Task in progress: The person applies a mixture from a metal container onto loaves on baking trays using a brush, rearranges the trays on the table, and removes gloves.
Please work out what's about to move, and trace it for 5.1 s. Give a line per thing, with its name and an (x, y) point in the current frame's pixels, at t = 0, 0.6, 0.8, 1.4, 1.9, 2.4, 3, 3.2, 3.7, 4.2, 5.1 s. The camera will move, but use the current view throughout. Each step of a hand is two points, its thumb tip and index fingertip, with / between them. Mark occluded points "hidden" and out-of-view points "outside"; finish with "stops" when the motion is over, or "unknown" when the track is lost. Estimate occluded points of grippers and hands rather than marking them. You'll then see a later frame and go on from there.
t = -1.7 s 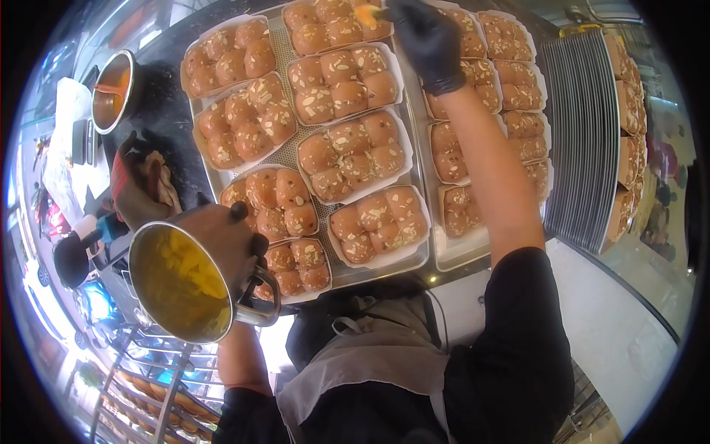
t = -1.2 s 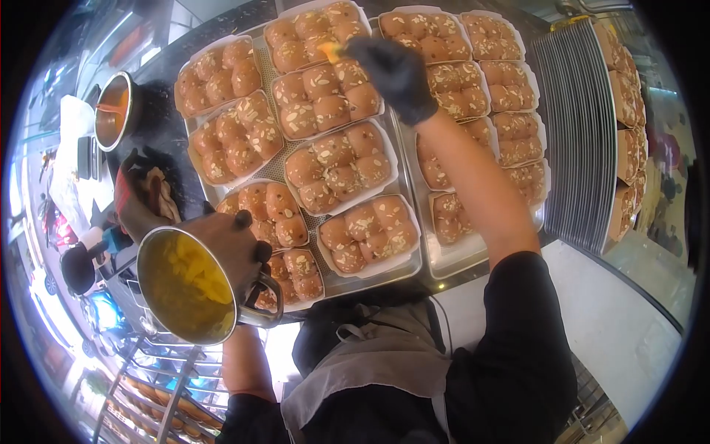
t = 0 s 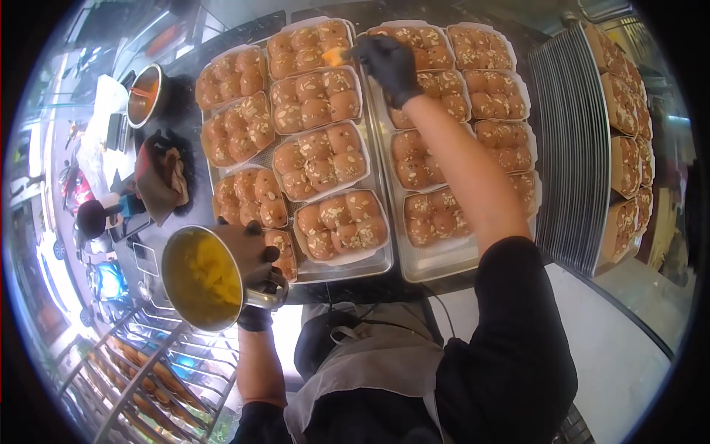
metal mug of yellow mixture: (213, 274) (255, 264) (281, 251) (245, 213) (141, 228) (146, 227) (140, 221) (138, 227) (137, 229) (142, 239) (139, 251)
orange pastry brush with dark handle: (347, 54) (312, 170) (273, 274) (214, 235) (284, 76) (281, 83) (272, 103) (326, 93) (328, 101) (329, 110) (281, 153)
left hand: (209, 253)/(235, 223) (254, 273)/(261, 244) (251, 251)/(264, 222) (191, 217)/(232, 187) (159, 228)/(155, 201) (154, 230)/(164, 206) (140, 227)/(147, 196) (145, 229)/(149, 200) (145, 227)/(150, 202) (152, 237)/(160, 206) (143, 250)/(155, 222)
right hand: (358, 51)/(353, 51) (372, 166)/(352, 155) (290, 278)/(274, 270) (227, 237)/(215, 225) (306, 52)/(306, 60) (271, 65)/(283, 64) (273, 96)/(278, 96) (323, 75)/(326, 78) (307, 86)/(318, 92) (324, 103)/(328, 104) (291, 164)/(286, 157)

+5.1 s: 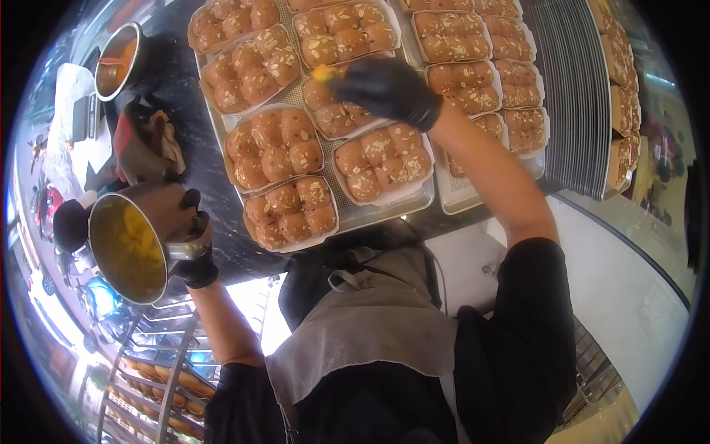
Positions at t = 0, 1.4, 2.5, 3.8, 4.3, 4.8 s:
metal mug of yellow mixture: (142, 241) (393, 209) (137, 254) (151, 256) (154, 255) (158, 266)
orange pastry brush with dark handle: (334, 78) (422, 233) (314, 92) (334, 144) (351, 140) (426, 99)
left hand: (146, 238)/(157, 196) (318, 236)/(367, 191) (142, 263)/(151, 216) (150, 266)/(166, 218) (156, 263)/(167, 221) (163, 280)/(172, 236)
right hand: (347, 89)/(340, 82) (442, 223)/(430, 215) (330, 76)/(332, 75) (343, 146)/(340, 137) (342, 173)/(339, 166) (421, 112)/(417, 104)

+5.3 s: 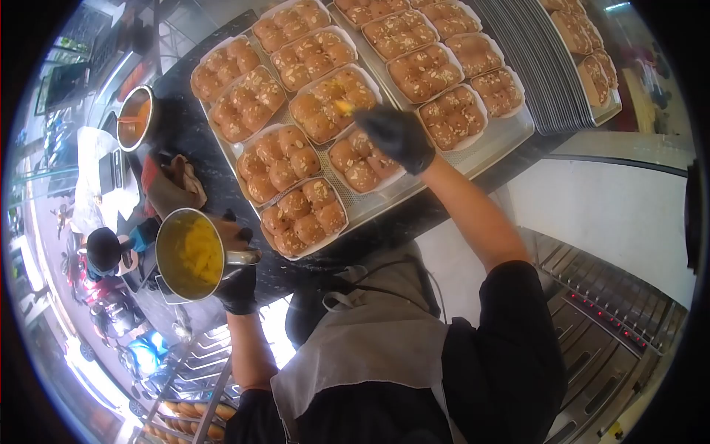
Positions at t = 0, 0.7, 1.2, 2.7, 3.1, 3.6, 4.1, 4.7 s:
metal mug of yellow mixture: (197, 253) (260, 258) (367, 222) (252, 309) (245, 302) (244, 302) (259, 284) (344, 260)
orange pastry brush with dark handle: (355, 112) (359, 85) (451, 242) (347, 168) (375, 140) (374, 150) (408, 143) (357, 283)
left hand: (193, 261)/(213, 219) (256, 255)/(275, 220) (351, 244)/(334, 215) (260, 309)/(254, 271) (279, 296)/(255, 263) (242, 310)/(249, 267) (257, 296)/(268, 257) (305, 275)/(315, 239)
right hand: (368, 119)/(362, 113) (363, 98)/(358, 89) (470, 255)/(454, 240) (356, 165)/(358, 163) (391, 125)/(386, 123) (379, 140)/(378, 138) (400, 159)/(401, 152) (370, 289)/(359, 280)

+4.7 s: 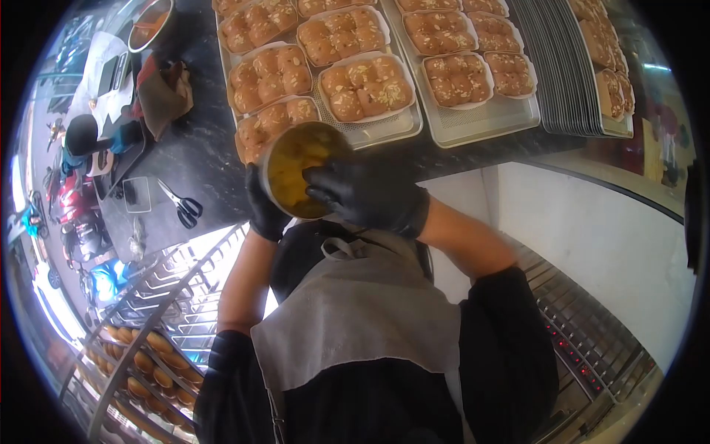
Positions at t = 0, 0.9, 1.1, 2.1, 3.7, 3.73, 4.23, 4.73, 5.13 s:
metal mug of yellow mixture: (306, 171) (219, 198) (215, 204) (229, 189) (333, 136) (349, 131) (461, 1) outside (249, 16)
orange pastry brush with dark handle: (309, 178) (337, 117) (408, 83) (396, 111) (462, 115) (455, 123) outside outside outside
left hand: (260, 174)/(283, 143) (212, 201)/(234, 176) (236, 209)/(234, 182) (229, 194)/(248, 169) (282, 139)/(315, 107) (293, 124)/(335, 100) outside outside (261, 22)/(269, 8)
right hand: (323, 189)/(312, 175) (348, 126)/(344, 118) (401, 94)/(398, 88) (414, 111)/(409, 108) (485, 138)/(485, 115) (482, 135)/(480, 114) outside outside outside

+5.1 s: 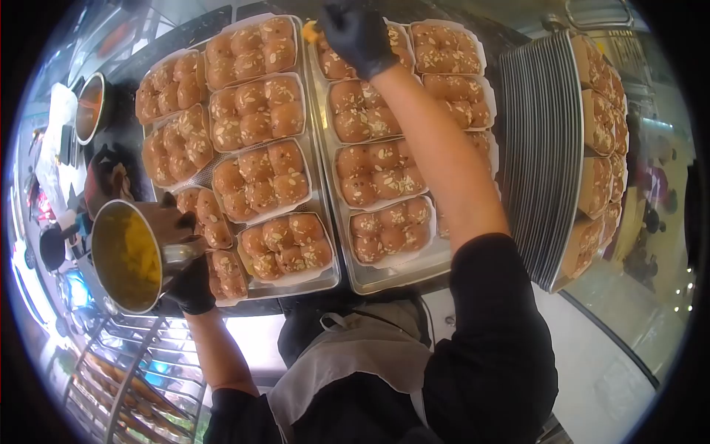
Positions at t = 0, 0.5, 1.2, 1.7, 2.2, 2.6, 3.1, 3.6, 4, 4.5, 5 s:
metal mug of yellow mixture: (142, 252) (136, 264) (158, 264) (171, 266) (253, 248) (337, 261) (298, 170) (209, 173) (199, 185) (196, 201) (198, 199)
orange pastry brush with dark handle: (319, 30) (339, 44) (347, 66) (363, 61) (446, 113) (378, 334) (548, 77) (473, 40) (486, 44) (457, 56) (448, 38)
left hand: (155, 256)/(159, 220) (144, 258)/(146, 225) (162, 269)/(174, 211) (169, 280)/(184, 214) (303, 270)/(270, 227) (268, 269)/(314, 238) (265, 178)/(310, 130) (208, 156)/(248, 114) (203, 157)/(230, 123) (202, 169)/(216, 130) (205, 166)/(236, 132)
right hand: (328, 8)/(339, 13) (370, 23)/(370, 30) (346, 77)/(347, 77) (362, 75)/(366, 73) (453, 133)/(462, 120) (380, 341)/(376, 333) (604, 104)/(582, 80) (474, 20)/(473, 21) (489, 32)/(491, 41) (458, 58)/(457, 57) (450, 45)/(446, 45)

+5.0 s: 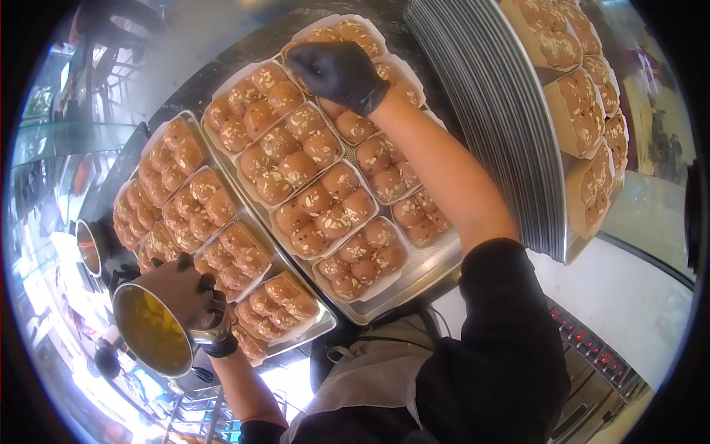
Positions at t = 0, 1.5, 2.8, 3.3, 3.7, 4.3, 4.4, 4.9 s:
metal mug of yellow mixture: (165, 319) (272, 312) (192, 355) (193, 378) (200, 373) (210, 376) (214, 374) (299, 357)
orange pastry brush with dark handle: (290, 58) (269, 371) (261, 160) (306, 164) (288, 179) (274, 199) (309, 180) (300, 407)
left hand: (161, 294)/(168, 260) (219, 337)/(242, 298) (196, 352)/(195, 329) (188, 363)/(192, 343) (201, 363)/(208, 346) (221, 360)/(229, 346) (222, 363)/(232, 348) (246, 376)/(271, 340)
right hand: (293, 64)/(296, 64) (290, 374)/(273, 364) (248, 150)/(254, 151) (297, 158)/(302, 155) (293, 188)/(292, 183) (293, 175)/(291, 174) (317, 162)/(316, 161) (314, 415)/(303, 411)

